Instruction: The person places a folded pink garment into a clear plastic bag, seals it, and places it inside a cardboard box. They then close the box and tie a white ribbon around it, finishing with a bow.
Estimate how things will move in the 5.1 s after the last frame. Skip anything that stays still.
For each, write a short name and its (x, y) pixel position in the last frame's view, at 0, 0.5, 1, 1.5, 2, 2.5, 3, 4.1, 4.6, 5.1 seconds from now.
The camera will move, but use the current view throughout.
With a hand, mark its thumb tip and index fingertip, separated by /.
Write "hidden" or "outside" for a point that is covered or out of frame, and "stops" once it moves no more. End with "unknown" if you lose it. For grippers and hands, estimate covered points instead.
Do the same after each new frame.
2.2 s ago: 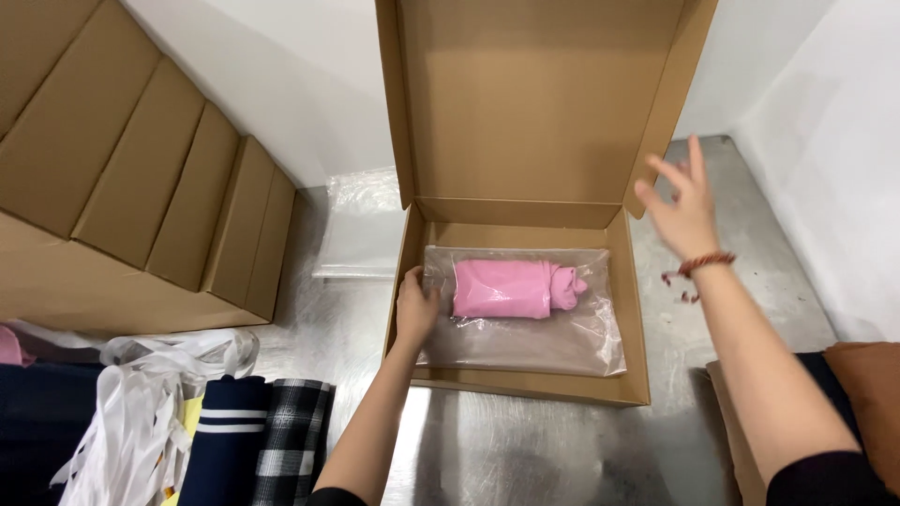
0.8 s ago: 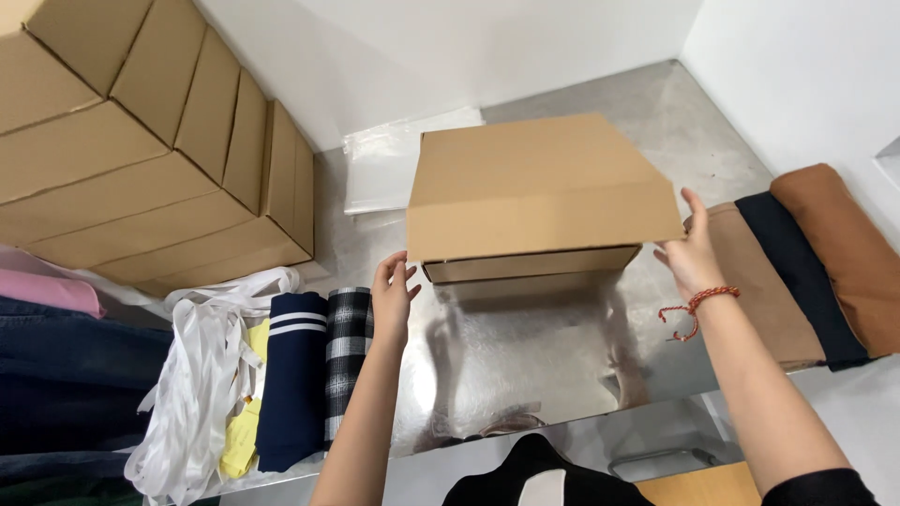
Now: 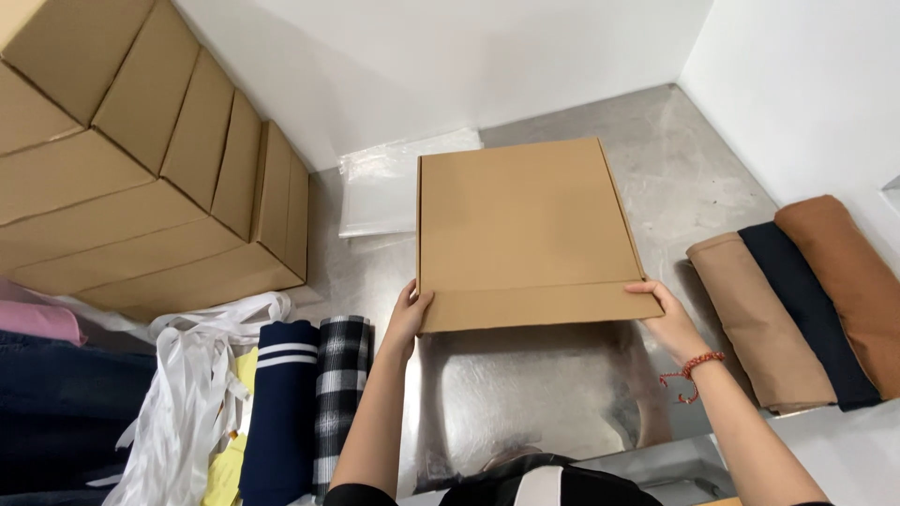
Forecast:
brown cardboard box: (523, 232) (529, 214) (558, 206) (562, 240) (551, 239) (550, 236) (590, 291) (484, 286) stops
left hand: (435, 289)/(417, 280) (415, 250)/(405, 228) (361, 206)/(375, 189) (348, 233)/(372, 280) (365, 235)/(365, 286) (398, 259)/(378, 221) (405, 359)/(378, 291) (265, 480)/(268, 477) outside outside
right hand: (631, 318)/(628, 284) (653, 258)/(656, 226) (745, 164)/(742, 133) (770, 172)/(731, 134) (776, 169)/(724, 144) (714, 190)/(698, 179) (736, 293)/(747, 229) (412, 390)/(405, 369) (231, 421)/(222, 392) (186, 335)/(185, 320)

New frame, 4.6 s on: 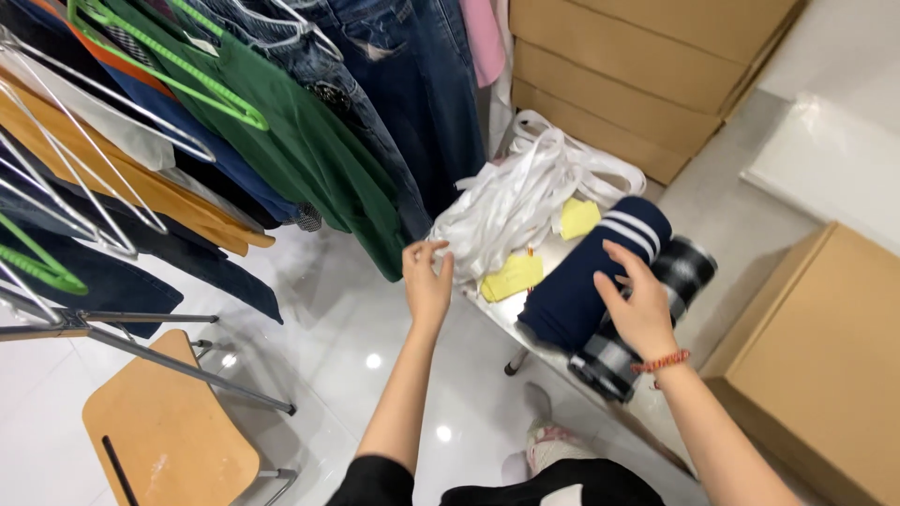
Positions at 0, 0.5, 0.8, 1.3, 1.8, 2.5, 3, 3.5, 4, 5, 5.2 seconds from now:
white ribbon: hidden (553, 143) (554, 137) (520, 204) (417, 287) outside outside outside outside outside outside
left hand: (448, 257)/(445, 246) (456, 251)/(459, 240) (462, 239)/(464, 226) (539, 219)/(527, 217) (377, 301)/(376, 294) outside outside outside outside outside outside
right hand: (598, 272)/(605, 243) (554, 156)/(557, 143) (568, 145)/(562, 126) (548, 209)/(529, 192) (481, 305)/(480, 305) (429, 427)/(423, 420) outside/(385, 492) outside outside outside outside

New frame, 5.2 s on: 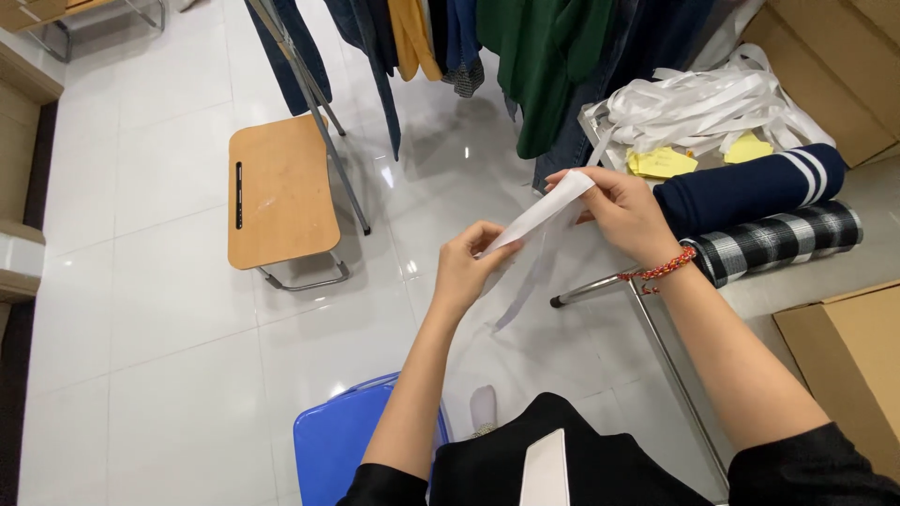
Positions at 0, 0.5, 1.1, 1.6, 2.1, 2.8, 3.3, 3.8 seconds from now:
white ribbon: (541, 214) (520, 235) (441, 275) (336, 315) (381, 267) (479, 232) (677, 273) outside
left hand: (521, 247)/(508, 236) (467, 196)/(466, 185) (297, 197)/(335, 146) (248, 243)/(264, 196) (368, 233)/(381, 210) (464, 242)/(473, 214) (623, 259)/(605, 270) (809, 360)/(776, 353)
right hand: (575, 176)/(553, 176) (598, 205)/(577, 159) (487, 306)/(472, 266) (335, 344)/(323, 346) (401, 192)/(388, 188) (477, 193)/(513, 230) (747, 296)/(744, 311) outside

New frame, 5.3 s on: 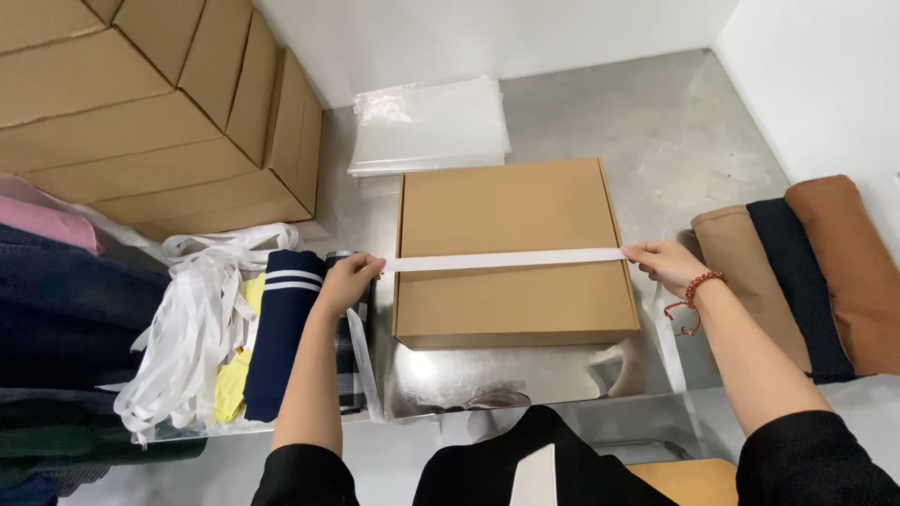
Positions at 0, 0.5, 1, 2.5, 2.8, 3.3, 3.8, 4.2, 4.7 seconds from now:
brown cardboard box: (509, 250) (509, 250) (512, 256) (484, 174) stops
white ribbon: (506, 259) (510, 245) (511, 253) (382, 288) (579, 266) (442, 283) (493, 274) (494, 279) (485, 284)
left hand: (384, 261)/(382, 270) (392, 251)/(397, 260) (393, 270)/(399, 277) (346, 241)/(361, 246) (380, 265)/(385, 263) (457, 285)/(460, 276) (496, 272)/(499, 269) (500, 284)/(499, 288) (497, 284)/(495, 305)
right hand: (621, 250)/(622, 256) (618, 234)/(613, 243) (619, 256)/(614, 260) (635, 205)/(623, 207) (582, 241)/(584, 241) (543, 249)/(543, 251) (495, 265)/(504, 265) (489, 270)/(495, 270) (485, 299)/(497, 280)

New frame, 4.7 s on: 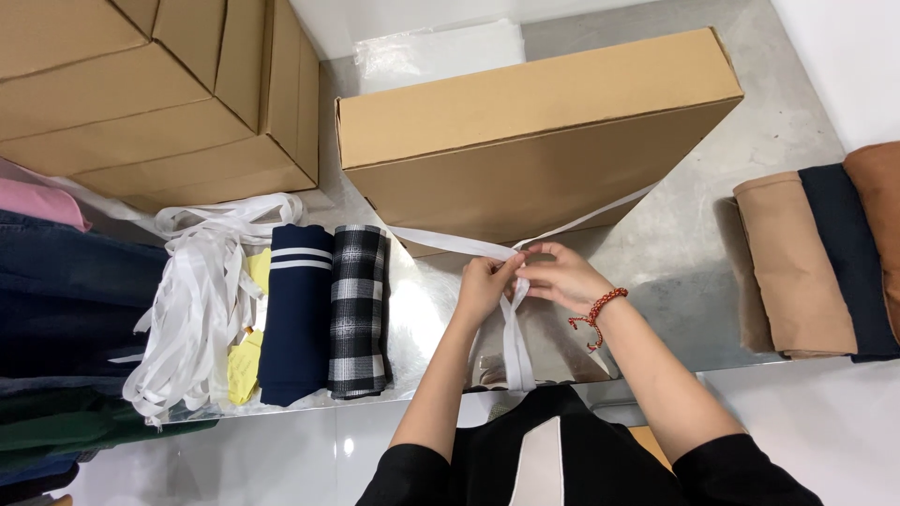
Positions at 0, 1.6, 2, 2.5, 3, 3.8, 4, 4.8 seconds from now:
brown cardboard box: (529, 143) (529, 143) (529, 143) (529, 143) (529, 143) (535, 135) (536, 131) (527, 116)
white ribbon: (513, 256) (521, 225) (520, 235) (527, 227) (523, 224) (515, 214) (517, 210) (485, 211)
right hand: (516, 273)/(526, 252) (534, 237)/(539, 247) (538, 240)/(540, 246) (535, 234)/(536, 240) (529, 242)/(520, 243) (503, 252)/(496, 255) (513, 254)/(504, 255) (563, 214)/(555, 207)

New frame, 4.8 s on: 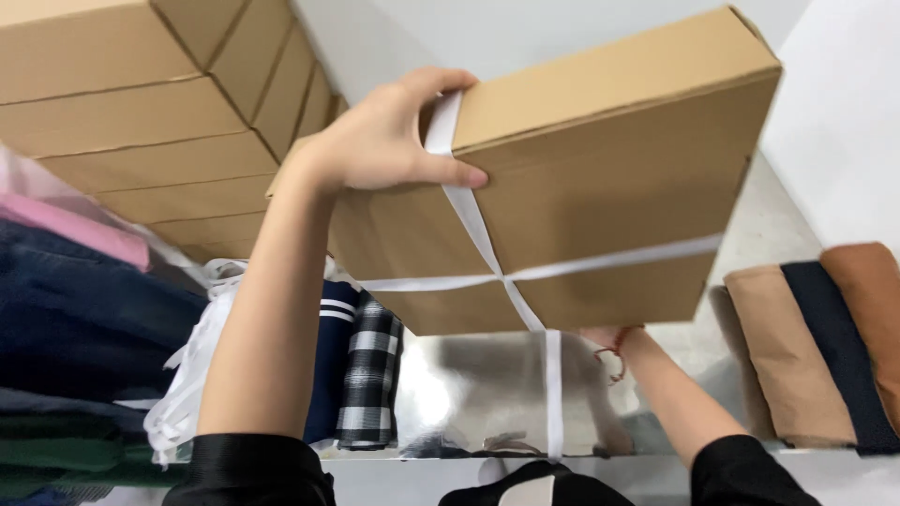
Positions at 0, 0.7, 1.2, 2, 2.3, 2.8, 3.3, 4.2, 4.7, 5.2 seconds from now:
brown cardboard box: (541, 204) (539, 314) (528, 323) stops
white ribbon: (503, 278) (567, 195) (508, 295) (540, 329) (549, 319) (546, 265) (521, 265) (528, 268) (516, 258) (515, 285)
left hand: (479, 183)/(477, 89) (501, 362)/(513, 263) (506, 390)/(525, 357) (563, 378)/(570, 394) (551, 282)/(563, 276) (521, 155)/(529, 146) (502, 169)/(492, 192) (544, 204)/(553, 208) (510, 241)/(509, 237) (523, 334)/(520, 319)
right hand: (573, 291)/(566, 284) (625, 121)/(586, 127) (630, 241)/(580, 241) (590, 453)/(567, 452) (582, 434)/(567, 429) (570, 360)/(567, 362) (555, 242)/(550, 246) (539, 270)/(547, 243) (523, 251)/(524, 255) (525, 265)/(529, 270)

